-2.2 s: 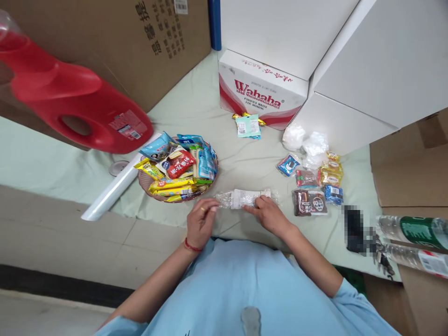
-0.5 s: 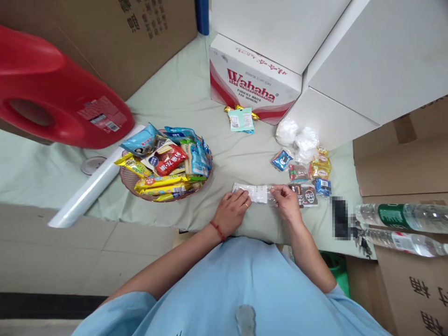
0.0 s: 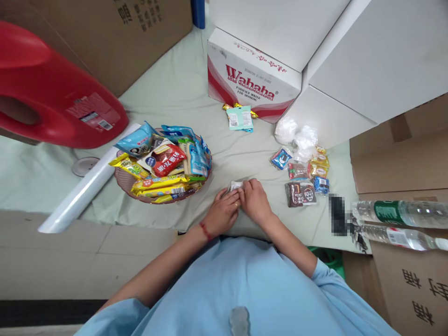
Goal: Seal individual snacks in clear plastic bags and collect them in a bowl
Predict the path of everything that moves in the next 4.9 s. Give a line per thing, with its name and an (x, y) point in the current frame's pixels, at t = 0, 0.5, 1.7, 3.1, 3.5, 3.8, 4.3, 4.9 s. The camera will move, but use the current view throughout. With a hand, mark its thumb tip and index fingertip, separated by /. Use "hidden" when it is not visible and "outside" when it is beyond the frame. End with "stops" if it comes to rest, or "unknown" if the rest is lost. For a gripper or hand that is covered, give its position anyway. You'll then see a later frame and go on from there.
white snack packet in clear plastic: (238, 188) (243, 186) (284, 178) stops
clear plastic bag: hidden hidden (285, 129) (257, 194) (250, 194) (250, 199) (253, 197) (255, 195)
left hand: (235, 209)/(246, 204) (217, 210)/(225, 209) (211, 211)/(217, 207) (252, 199)/(247, 199) (243, 196)/(237, 197) (235, 195)/(228, 194) (253, 202)/(243, 205) (225, 195)/(216, 196)
right hand: (238, 189)/(240, 188) (230, 195)/(235, 186) (287, 132)/(291, 128) (265, 190)/(263, 189) (265, 201)/(261, 192) (268, 191)/(265, 193) (268, 195)/(266, 196) (289, 194)/(288, 195)

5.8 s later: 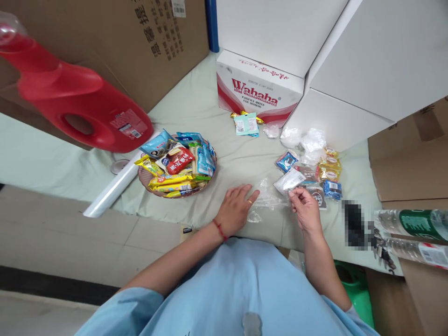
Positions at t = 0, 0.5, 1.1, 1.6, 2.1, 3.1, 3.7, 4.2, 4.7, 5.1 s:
clear plastic bag: (265, 198) (281, 206) (254, 198) (258, 195) (255, 192) (257, 203) (252, 198) (247, 196) (252, 198) (252, 211)
light teal cracker packet: (246, 124) (246, 124) (246, 124) (246, 124) (246, 124) (246, 124) (246, 124) (247, 131) (244, 161) (240, 195)
left hand: (243, 207)/(257, 195) (270, 215)/(276, 206) (231, 193)/(224, 193) (233, 196)/(224, 194) (234, 193)/(227, 191) (238, 189)/(242, 188) (233, 199)/(233, 182) (231, 199)/(232, 184) stops
right hand: (290, 192)/(291, 194) (297, 198)/(298, 200) (300, 199)/(300, 201) (299, 205)/(295, 199) (253, 211)/(249, 214) (227, 238)/(224, 240) (261, 142)/(262, 143) (249, 130)/(259, 127) unknown

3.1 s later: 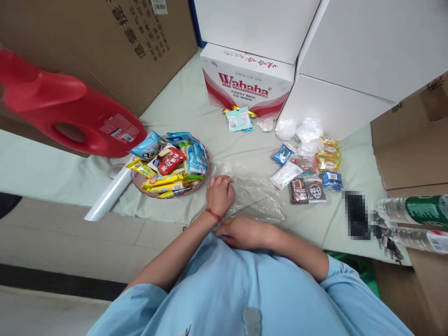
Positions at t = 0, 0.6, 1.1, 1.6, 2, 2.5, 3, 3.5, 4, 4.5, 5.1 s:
clear plastic bag: (252, 198) (247, 194) (242, 192) (247, 193) (247, 206) (246, 194) (244, 191) (239, 197) (240, 195) (232, 184) (236, 185)
light teal cracker packet: (238, 119) (238, 119) (240, 125) (237, 156) (234, 192) (235, 198) (239, 197) (243, 197) stops
left hand: (232, 186)/(237, 184) (228, 195)/(228, 179) (226, 195)/(227, 180) (226, 195)/(227, 181) (224, 195)/(227, 180) (224, 194)/(226, 179) (224, 194)/(226, 179) (211, 203)/(223, 190) (212, 221)/(218, 215) (206, 231)/(211, 226) (236, 203)/(243, 189)
right hand: (223, 234)/(220, 236) (253, 136)/(255, 137) (242, 124)/(252, 121) unknown

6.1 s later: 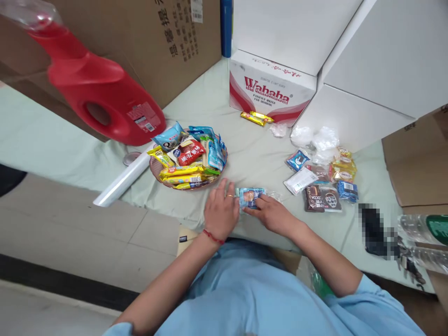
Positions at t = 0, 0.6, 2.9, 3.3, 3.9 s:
light teal cracker packet: (251, 197) (253, 193) (330, 189) stops
small crumpled plastic bag: (279, 130) (279, 130) (279, 130) (276, 128) (274, 185)
left hand: (237, 200)/(235, 187) (257, 208)/(258, 190) unknown
right hand: (255, 214)/(244, 210) (260, 213)/(254, 214) (338, 163)/(335, 161) (284, 132)/(281, 129) (279, 196)/(273, 194)

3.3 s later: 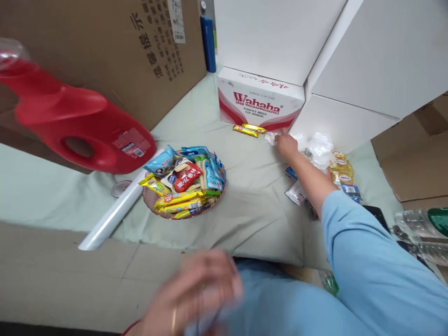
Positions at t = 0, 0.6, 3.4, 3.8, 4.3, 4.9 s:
light teal cracker packet: (333, 195) (333, 195) (333, 195) (333, 195) (345, 201) (275, 227)
pink plastic bowl: (184, 189) (187, 185) (244, 223) (279, 232) (279, 229) (280, 225)
pile of assorted snack packets: (184, 178) (187, 174) (243, 141) stops
small crumpled plastic bag: (272, 138) (278, 199) hidden (253, 182) stops
left hand: (206, 268)/(213, 250) (200, 215)/(204, 212) (244, 263)/(246, 271) (269, 267)/(269, 272) (270, 259)/(269, 266) (270, 243)/(283, 236)
right hand: (280, 142)/(277, 139) (284, 210)/(279, 209) (352, 200)/(347, 200) (330, 198)/(325, 186) (342, 201)/(344, 193) (270, 221)/(267, 216)

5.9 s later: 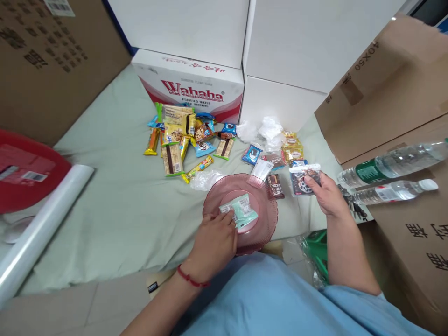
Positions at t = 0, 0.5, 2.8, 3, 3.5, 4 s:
white snack packet in clear plastic: (261, 171) (261, 171) (277, 181) (278, 197) (244, 229) (244, 229)
brown snack packet with round logo: (305, 180) (225, 202) (232, 207) stops
left hand: (235, 228)/(235, 228) (237, 228)/(235, 231) (238, 225)/(242, 215) (219, 219)/(227, 213) (233, 233)/(239, 227) (233, 233)/(239, 227)
right hand: (304, 177)/(300, 172) (220, 206)/(221, 197) (278, 181)/(278, 178) (282, 198)/(276, 192) (246, 174)/(252, 180) (243, 154)/(250, 154)

